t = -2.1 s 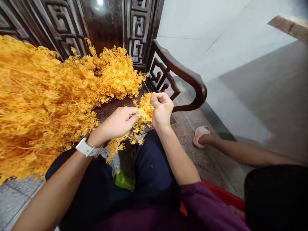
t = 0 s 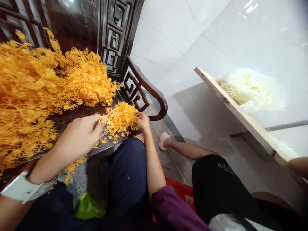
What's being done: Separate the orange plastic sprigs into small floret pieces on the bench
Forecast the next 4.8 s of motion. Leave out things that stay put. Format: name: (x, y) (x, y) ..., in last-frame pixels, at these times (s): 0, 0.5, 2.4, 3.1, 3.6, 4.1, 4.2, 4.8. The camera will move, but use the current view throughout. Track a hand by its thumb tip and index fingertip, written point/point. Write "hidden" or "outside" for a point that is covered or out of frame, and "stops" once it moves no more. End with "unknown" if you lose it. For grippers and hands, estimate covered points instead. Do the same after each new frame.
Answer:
orange plastic sprig: (87, 151) (77, 132) (77, 110) (100, 125) (102, 124) (95, 140) (98, 135) (99, 137)
left hand: (103, 123)/(94, 131) (87, 112)/(93, 110) (79, 108)/(79, 116) (96, 125)/(95, 125) (96, 124)/(95, 123) (100, 128)/(98, 129) (101, 127)/(96, 130) (101, 128)/(93, 130)
right hand: (137, 118)/(137, 114) (126, 118)/(128, 114) (124, 118)/(125, 119) (120, 115)/(116, 115) (103, 123)/(103, 123) (121, 109)/(122, 111) (122, 111)/(122, 113) (121, 132)/(120, 132)

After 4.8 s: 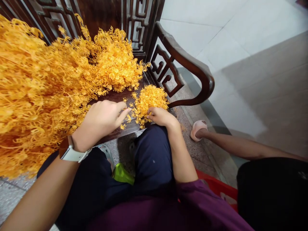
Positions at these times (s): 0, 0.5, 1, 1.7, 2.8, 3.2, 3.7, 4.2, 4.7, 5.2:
orange plastic sprig: (127, 119) (130, 111) (122, 121) (132, 116) (126, 125) (119, 123) (120, 114) (133, 118) (125, 112) (127, 113)
left hand: (129, 111)/(122, 113) (131, 102)/(130, 107) (130, 95)/(130, 103) (139, 110)/(137, 116) (135, 111)/(133, 116) (127, 91)/(132, 102) (127, 93)/(127, 91) (137, 103)/(136, 102) (127, 96)/(130, 95) (117, 92)/(126, 87)
right hand: (148, 117)/(147, 116) (150, 99)/(137, 102) (133, 108)/(137, 94) (139, 104)/(140, 106) (159, 115)/(159, 114) (141, 108)/(140, 107) (127, 105)/(129, 109) (157, 91)/(158, 96) (162, 96)/(160, 93) (135, 110)/(132, 108)

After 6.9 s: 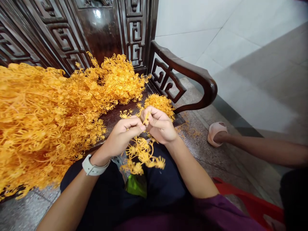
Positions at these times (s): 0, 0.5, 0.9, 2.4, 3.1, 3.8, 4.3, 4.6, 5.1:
orange plastic sprig: (141, 145) (138, 143) (135, 139) (122, 131) (131, 132) (134, 133) (132, 129) (127, 121) (124, 121)
left hand: (146, 128)/(137, 139) (143, 126)/(141, 138) (141, 122)/(140, 132) (116, 106)/(120, 107) (136, 115)/(134, 122) (146, 122)/(134, 133) (145, 136)/(137, 142) (140, 129)/(133, 136) (140, 124)/(138, 130)
right hand: (148, 114)/(150, 118) (159, 103)/(159, 104) (161, 103)/(162, 101) (124, 142)/(123, 126) (136, 121)/(134, 123) (142, 114)/(145, 118) (172, 96)/(174, 101) (167, 103)/(172, 100) (166, 102)/(167, 102)

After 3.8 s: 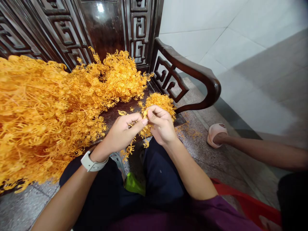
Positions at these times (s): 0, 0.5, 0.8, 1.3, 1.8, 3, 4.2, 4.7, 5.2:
orange plastic sprig: (136, 130) (133, 126) (129, 119) (126, 118) (132, 127) (128, 121) (135, 131) (139, 144) (144, 129)
left hand: (148, 120)/(136, 131) (147, 134)/(138, 140) (142, 127)/(134, 133) (142, 122)/(140, 128) (131, 109)/(129, 121) (140, 120)/(140, 118) (140, 136)/(138, 141) (151, 151)/(132, 152) (149, 138)/(138, 147)
right hand: (145, 111)/(147, 116) (175, 95)/(177, 99) (169, 101)/(174, 99) (169, 100)/(169, 101) (141, 117)/(141, 107) (148, 112)/(148, 107) (144, 117)/(139, 112) (139, 130)/(135, 128) (147, 115)/(148, 116)

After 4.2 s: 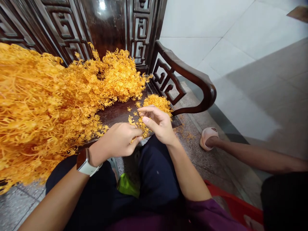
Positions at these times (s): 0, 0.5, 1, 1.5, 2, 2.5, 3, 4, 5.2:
orange plastic sprig: (132, 132) (136, 145) (141, 130) (140, 127) (137, 128) (118, 128) (103, 127) (125, 129) (123, 149)
left hand: (137, 137)/(134, 142) (148, 153)/(128, 153) (146, 140)/(134, 148) (147, 136)/(136, 143) (144, 135)/(131, 141) (129, 117)/(113, 128) (114, 108)/(94, 120) (136, 127)/(130, 126) (135, 134)/(126, 145)
right hand: (142, 118)/(138, 112) (137, 130)/(132, 128) (146, 116)/(146, 117) (148, 110)/(150, 114) (144, 111)/(148, 114) (151, 117)/(153, 118) (156, 112)/(158, 111) (133, 125)/(133, 118) (173, 104)/(173, 111)

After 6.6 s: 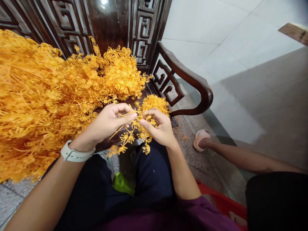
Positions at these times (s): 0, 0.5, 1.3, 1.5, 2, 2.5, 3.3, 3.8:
orange plastic sprig: (132, 130) (129, 129) (139, 135) (133, 128) (138, 129) (136, 127) (124, 125) (125, 124)
left hand: (139, 115)/(135, 120) (141, 118)/(137, 118) (150, 124)/(147, 118) (148, 123)/(144, 124) (144, 124)/(137, 131) (140, 125)/(137, 128) (136, 118)/(131, 123) (137, 118)/(133, 123)
right hand: (142, 121)/(142, 117) (139, 124)/(141, 113) (149, 116)/(153, 115) (148, 117)/(152, 116) (146, 116)/(146, 120) (143, 115)/(145, 122) (153, 118)/(155, 117) (151, 117)/(152, 116)

